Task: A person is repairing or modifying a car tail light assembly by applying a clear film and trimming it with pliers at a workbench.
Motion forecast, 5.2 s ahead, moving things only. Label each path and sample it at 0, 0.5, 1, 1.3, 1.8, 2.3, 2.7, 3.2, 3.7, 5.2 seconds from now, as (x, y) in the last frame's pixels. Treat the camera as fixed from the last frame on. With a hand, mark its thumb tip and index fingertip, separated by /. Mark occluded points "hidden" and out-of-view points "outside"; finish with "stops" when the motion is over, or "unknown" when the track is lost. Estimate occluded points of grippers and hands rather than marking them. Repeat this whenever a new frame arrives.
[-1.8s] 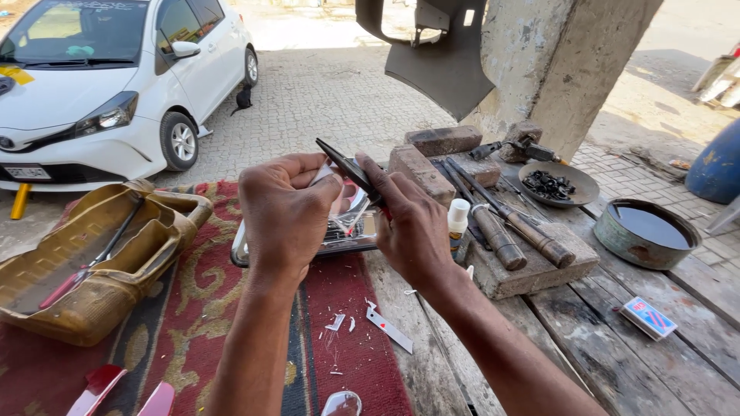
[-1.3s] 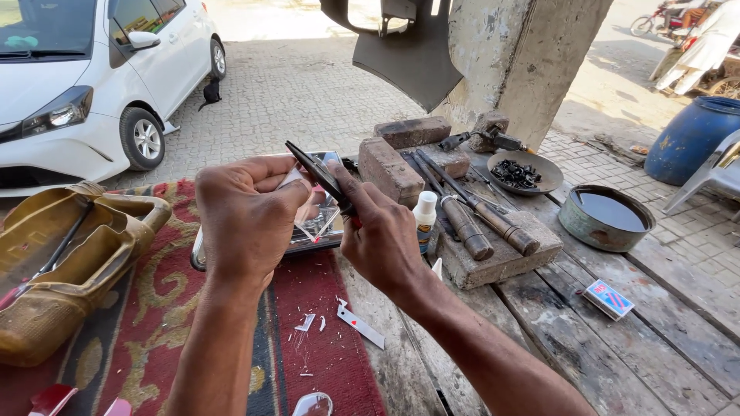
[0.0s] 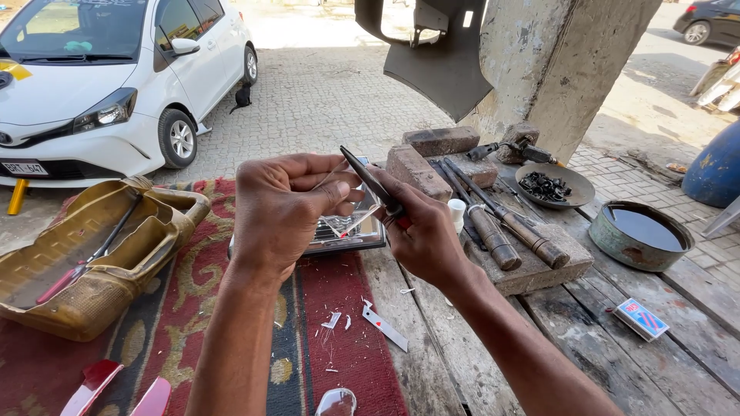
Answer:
needle-nose pliers with red and grey handles: (385, 199) (384, 196) (387, 199) (396, 186) (384, 191) (380, 197) (380, 198) (399, 191) (381, 194) (380, 193)
right hand: (374, 211)/(370, 170) (376, 210)/(370, 172) (368, 216)/(362, 184) (388, 201)/(381, 159) (390, 207)/(377, 157) (385, 212)/(373, 160) (373, 204)/(367, 167) (386, 213)/(378, 190) (384, 209)/(374, 165) (386, 209)/(375, 164)

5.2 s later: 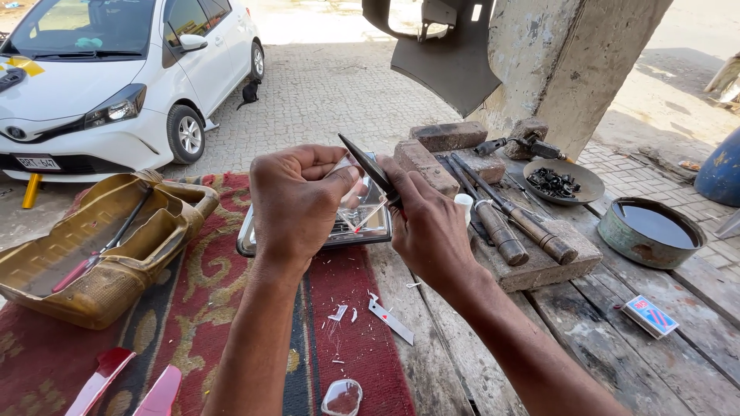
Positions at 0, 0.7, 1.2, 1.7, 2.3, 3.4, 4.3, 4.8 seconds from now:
needle-nose pliers with red and grey handles: (386, 186) (373, 309) (383, 314) stops
clear square plastic piece: (358, 195) (376, 237) (423, 261) (378, 268) (346, 272) (362, 276) stops
car tail light with round red lens: (338, 222) (338, 222) (338, 222) (338, 222) (322, 202) (341, 215) (363, 174) (383, 169)
left hand: (352, 168)/(350, 150) (393, 230)/(401, 210) (444, 232)/(458, 229) (666, 236)/(662, 223) (279, 190)/(253, 196) (325, 201)/(308, 210) (331, 162)/(318, 165) (253, 132)/(285, 147)
right hand: (392, 202)/(381, 157) (383, 337)/(366, 312) (462, 273)/(394, 243) (465, 332)/(385, 324) (353, 262)/(327, 248) (356, 145)/(371, 108) (420, 104)/(476, 72) (434, 98)/(439, 128)

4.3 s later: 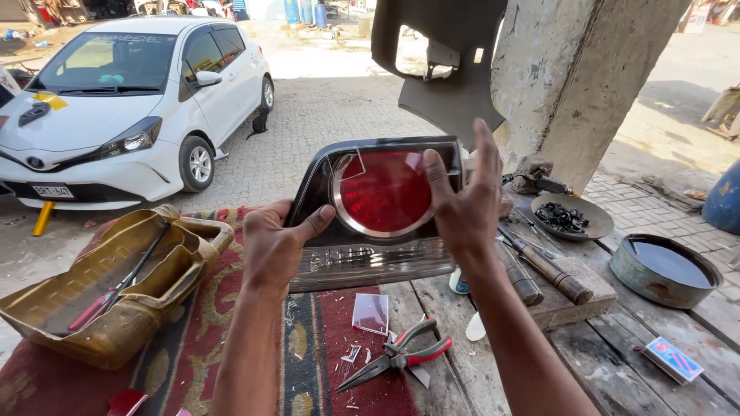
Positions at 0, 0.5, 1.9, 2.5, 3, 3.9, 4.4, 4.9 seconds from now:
car tail light with round red lens: (372, 214) (393, 212) (384, 211) (367, 208) (372, 247) (336, 194) (343, 187) (353, 180)
left hand: (343, 204)/(329, 205) (270, 176)/(298, 187) (324, 194)/(283, 195) (268, 211)/(301, 196) (339, 234)/(323, 215) (284, 174)/(232, 209) (279, 176)/(265, 189) (274, 177)/(259, 169)
right hand: (427, 150)/(479, 120) (442, 147)/(446, 172) (362, 195)/(386, 146) (373, 207)/(354, 142) (393, 242)/(337, 186) (394, 195)/(442, 130) (434, 157)/(449, 134) (431, 171)/(407, 168)

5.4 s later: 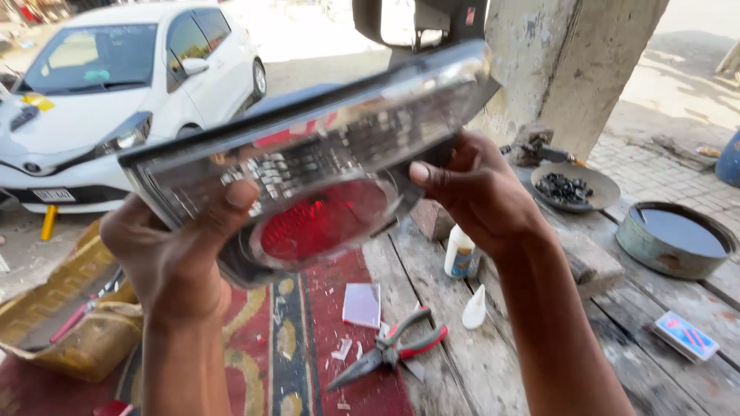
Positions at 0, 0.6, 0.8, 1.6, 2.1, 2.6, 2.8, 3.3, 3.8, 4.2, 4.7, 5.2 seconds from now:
car tail light with round red lens: (318, 173) (332, 174) (330, 187) (334, 195) (331, 196) (331, 200) (334, 199) (342, 202) (341, 202) (343, 203) (343, 205) (349, 201)
left hand: (245, 184)/(224, 168) (254, 190)/(228, 167) (263, 187)/(235, 170) (270, 181)/(250, 167) (271, 175)/(253, 164) (284, 177)/(268, 167) (287, 178)/(268, 170) (282, 185)/(269, 182) (286, 183)/(274, 180) (286, 182)/(273, 177) (288, 185)/(277, 175) (289, 182)/(278, 182)
right hand: (412, 176)/(397, 145) (431, 175)/(438, 176) (415, 176)/(410, 165) (411, 176)/(412, 175) (421, 150)/(430, 156) (674, 71)/(515, 46) (540, 99)/(506, 92) (448, 115)/(485, 79) (446, 115)/(484, 83) (447, 115)/(483, 83) (445, 117)/(481, 85) (450, 113)/(488, 83)

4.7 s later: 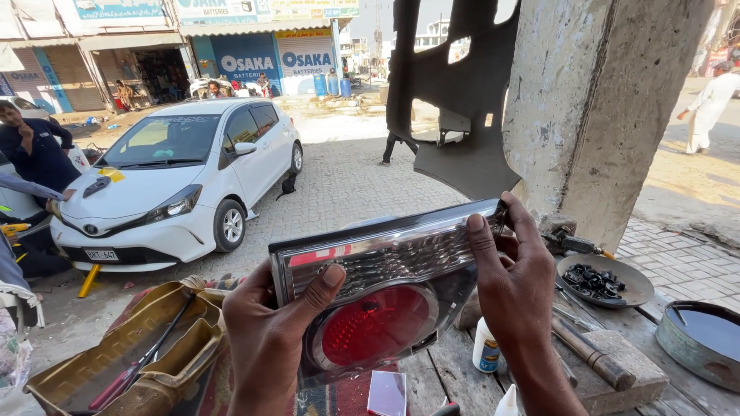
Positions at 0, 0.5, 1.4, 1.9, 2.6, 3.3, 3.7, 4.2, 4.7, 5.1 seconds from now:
car tail light with round red lens: (384, 291) (389, 288) (397, 282) (390, 280) (373, 267) (393, 276) (395, 284) (431, 244) (439, 227) (436, 247)
left hand: (340, 272)/(330, 262) (341, 270)/(330, 268) (322, 265)/(319, 282) (346, 256)/(334, 273) (309, 247)/(308, 255) (321, 255)/(315, 283) (330, 248)/(305, 241) (451, 306)/(408, 240) (367, 268)/(323, 218) (254, 264)/(332, 222)
right hand: (474, 220)/(503, 192) (477, 218)/(510, 191) (488, 220)/(479, 215) (599, 245)/(715, 178) (495, 251)/(552, 190) (473, 218)/(472, 227) (470, 219)/(462, 248) (509, 210)/(487, 221) (539, 198)/(528, 220) (604, 195)/(556, 165)

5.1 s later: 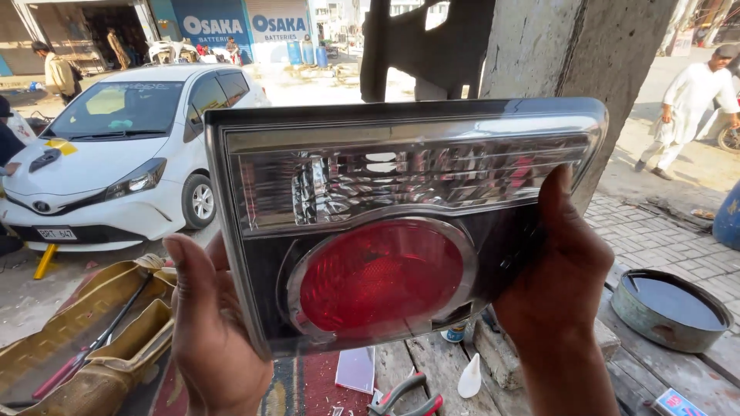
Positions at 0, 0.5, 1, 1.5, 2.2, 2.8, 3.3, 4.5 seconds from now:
car tail light with round red lens: (387, 225) (368, 246) (381, 339) (387, 304) (359, 266) (358, 298) (340, 322) (345, 322)
left hand: (174, 246)/(276, 198) (281, 252)/(288, 237) (336, 311)/(345, 264) (308, 277)/(295, 241) (288, 238)/(305, 264) (290, 261)/(291, 288) (298, 268)/(292, 305) (297, 293)/(277, 275)
right hand: (560, 169)/(515, 138) (472, 185)/(444, 193) (392, 306)/(381, 271) (407, 266)/(399, 236) (450, 196)/(471, 198) (393, 226)/(403, 243) (353, 259)/(392, 234) (368, 271)/(387, 240)

